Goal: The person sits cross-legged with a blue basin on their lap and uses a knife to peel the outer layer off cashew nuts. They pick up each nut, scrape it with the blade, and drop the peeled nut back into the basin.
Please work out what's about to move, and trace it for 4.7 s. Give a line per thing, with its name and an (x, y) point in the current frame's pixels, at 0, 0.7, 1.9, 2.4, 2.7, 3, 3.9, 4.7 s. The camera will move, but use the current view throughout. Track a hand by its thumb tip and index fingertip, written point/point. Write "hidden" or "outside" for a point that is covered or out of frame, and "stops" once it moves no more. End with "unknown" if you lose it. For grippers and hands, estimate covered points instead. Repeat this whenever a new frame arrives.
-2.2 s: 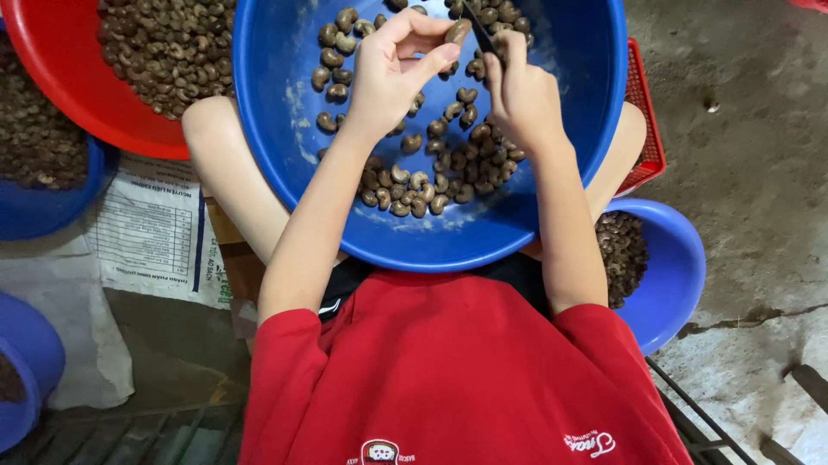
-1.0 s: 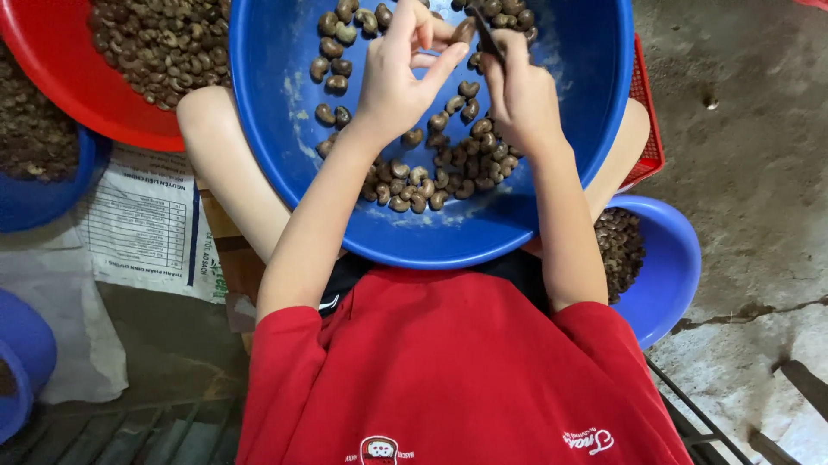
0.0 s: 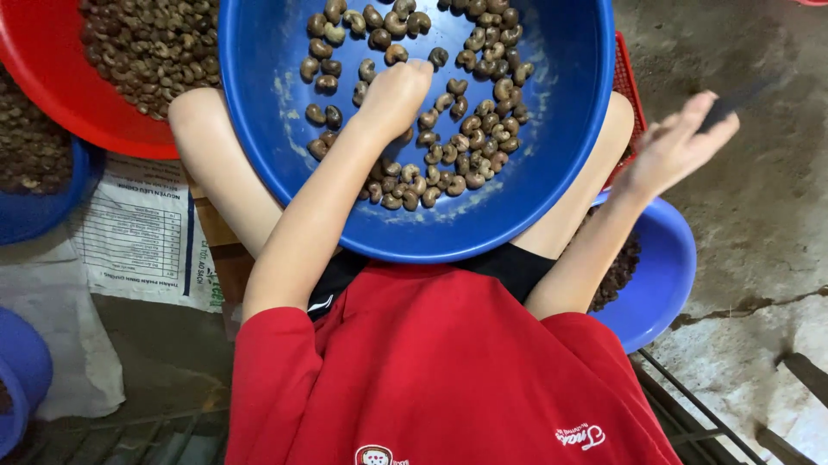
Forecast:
dark-bladed knife: (731, 103) (470, 41) (518, 24) (498, 41) (489, 44) (471, 32) (466, 43) (479, 37)
pale brown cashew nut: hidden (440, 29) (458, 61) (461, 61) (461, 45) (439, 39) (442, 29) (454, 55)
left hand: (407, 84)/(414, 85) (442, 46)/(439, 22) (452, 76)/(453, 59) (458, 73)/(467, 47) (458, 59)/(474, 31) (446, 55)/(447, 22) (439, 39)/(443, 37) (449, 74)/(448, 55)
right hand: (711, 96)/(746, 105) (478, 59)/(485, 47) (512, 44)/(508, 38) (477, 65)/(492, 28) (467, 63)/(484, 23) (484, 59)/(482, 38) (479, 67)/(484, 42) (488, 66)/(491, 44)

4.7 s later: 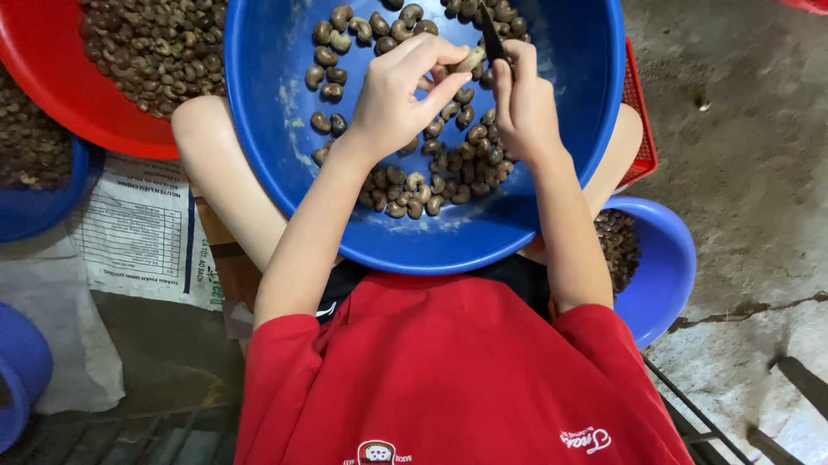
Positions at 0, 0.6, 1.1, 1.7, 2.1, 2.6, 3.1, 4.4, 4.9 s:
dark-bladed knife: (492, 39) (521, 43) (483, 43) (514, 30) (690, 81) (759, 142) hidden (560, 5) (564, 7)
pale brown cashew nut: (470, 58) (484, 77) (449, 32) (487, 64) hidden hidden hidden hidden hidden
left hand: (464, 77)/(464, 58) (485, 98)/(485, 41) (445, 49)/(441, 31) (473, 76)/(480, 58) (511, 154)/(511, 110) (453, 91)/(471, 52) (479, 18)/(479, 7) unknown
right hand: (500, 68)/(504, 47) (503, 68)/(517, 31) (494, 68)/(502, 51) (512, 49)/(512, 28) (691, 81)/(697, 66) (766, 151)/(735, 146) (684, 26)/outside (548, 11)/(555, 9) (551, 9)/(556, 7)

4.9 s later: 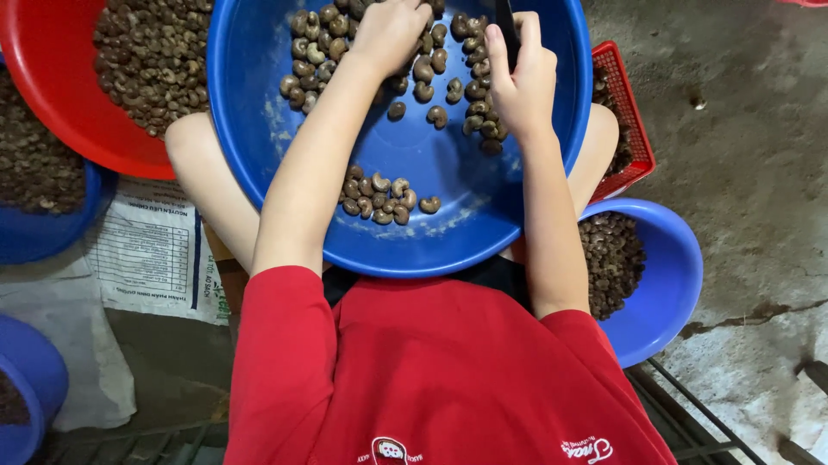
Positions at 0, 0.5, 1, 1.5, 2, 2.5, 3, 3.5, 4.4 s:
dark-bladed knife: (506, 28) (509, 25) (437, 35) (426, 52) (434, 49) (431, 50) (473, 45) (462, 49) (439, 52)
brown cashew nut: hidden hidden (406, 36) (400, 36) (406, 38) (397, 24) (432, 63) (425, 64) (401, 43)
left hand: (416, 21)/(418, 18) (435, 48)/(437, 32) (412, 55)/(400, 22) (401, 53)/(393, 22) (405, 62)/(395, 36) (382, 44)/(387, 28) (416, 70)/(421, 43) (426, 80)/(425, 58) (403, 55)/(390, 19)
right hand: (492, 31)/(500, 29) (496, 29)/(502, 29) (452, 58)/(451, 51) (442, 66)/(446, 62) (450, 68)/(456, 56) (445, 67)/(443, 49) (447, 59)/(466, 14) (444, 60)/(456, 23) (449, 74)/(451, 57)

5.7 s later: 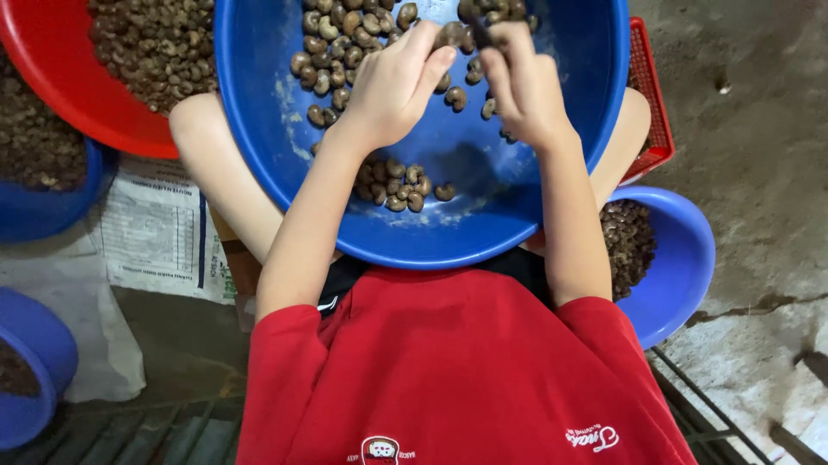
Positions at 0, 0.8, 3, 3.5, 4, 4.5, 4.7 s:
dark-bladed knife: (479, 28) (472, 35) hidden (549, 19) (524, 30) (482, 23) (476, 32)
brown cashew nut: hidden hidden hidden hidden (487, 49) (449, 10) (443, 10)
left hand: (446, 52)/(438, 47) (438, 43)/(440, 51) (435, 47)/(439, 38) (464, 86)/(478, 51) (490, 64)/(496, 39) (456, 27)/outside (446, 22)/(440, 1)
right hand: (495, 48)/(495, 28) (480, 51)/(480, 34) unknown

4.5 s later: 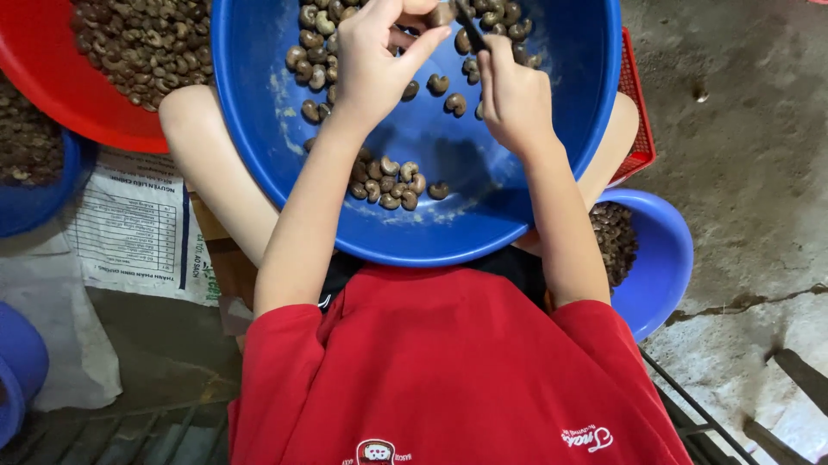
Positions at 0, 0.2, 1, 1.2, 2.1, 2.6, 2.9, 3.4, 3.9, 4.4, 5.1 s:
dark-bladed knife: (471, 28) (464, 37) (474, 28) (469, 32) (493, 14) (473, 20) (475, 21) (476, 28) (514, 34) (505, 22) (545, 24)
brown cashew nut: (440, 15) (434, 15) (438, 8) (439, 8) (463, 10) (449, 8) (453, 11) (455, 15) (491, 59) (459, 14) hidden
left hand: (447, 32)/(437, 4) (437, 27)/(431, 7) (437, 23)/outside (437, 27)/(427, 3) (451, 31)/(458, 13) (445, 27)/outside (450, 30)/outside (455, 35)/(453, 1) (480, 65)/(496, 41) (457, 39)/(458, 4) (501, 94)/(505, 48)
right hand: (486, 57)/(484, 39) (483, 60)/(483, 42) (485, 55)/(486, 42) (484, 59)/(485, 38) (504, 39)/(505, 10) (490, 44)/(501, 17) (486, 49)/(495, 22) (488, 54)/(495, 28) (519, 37)/(510, 10) (508, 48)/(512, 20) (534, 52)/(541, 20)

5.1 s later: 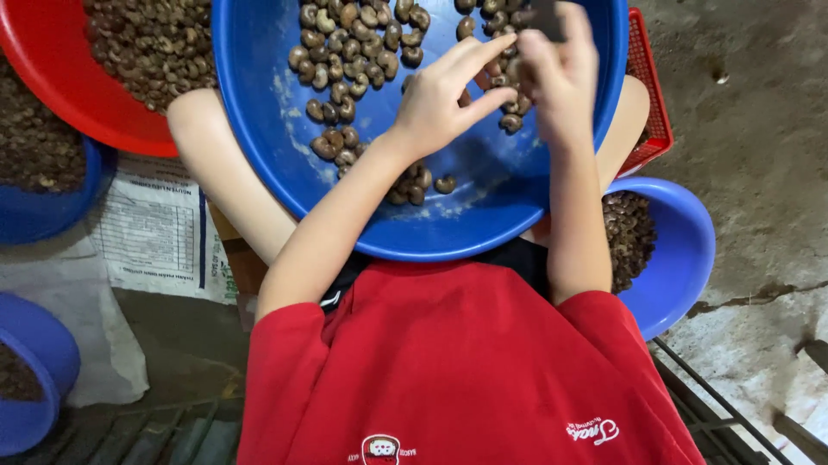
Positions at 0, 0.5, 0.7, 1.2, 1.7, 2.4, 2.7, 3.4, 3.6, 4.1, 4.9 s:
dark-bladed knife: (549, 19) (779, 138) (743, 38) hidden hidden (513, 1) (512, 11) (475, 6) hidden hidden hidden
brown cashew nut: hidden hidden hidden hidden hidden (476, 19) (468, 11) (445, 2) (450, 5) (462, 9) hidden
left hand: (505, 92)/(507, 44) (362, 7)/outside (368, 19)/outside (407, 4)/(399, 11) (434, 0)/outside (473, 47)/outside (458, 22)/(469, 9) outside outside (466, 35)/(472, 9) (452, 27)/(466, 24)
right hand: (538, 47)/(545, 16) (764, 127)/(765, 128) (710, 50)/(740, 27) (480, 6)/(483, 3) (471, 21)/(472, 2) (496, 10)/outside (488, 8)/outside (490, 22)/outside (497, 13)/outside (485, 21)/outside (484, 23)/(482, 10)

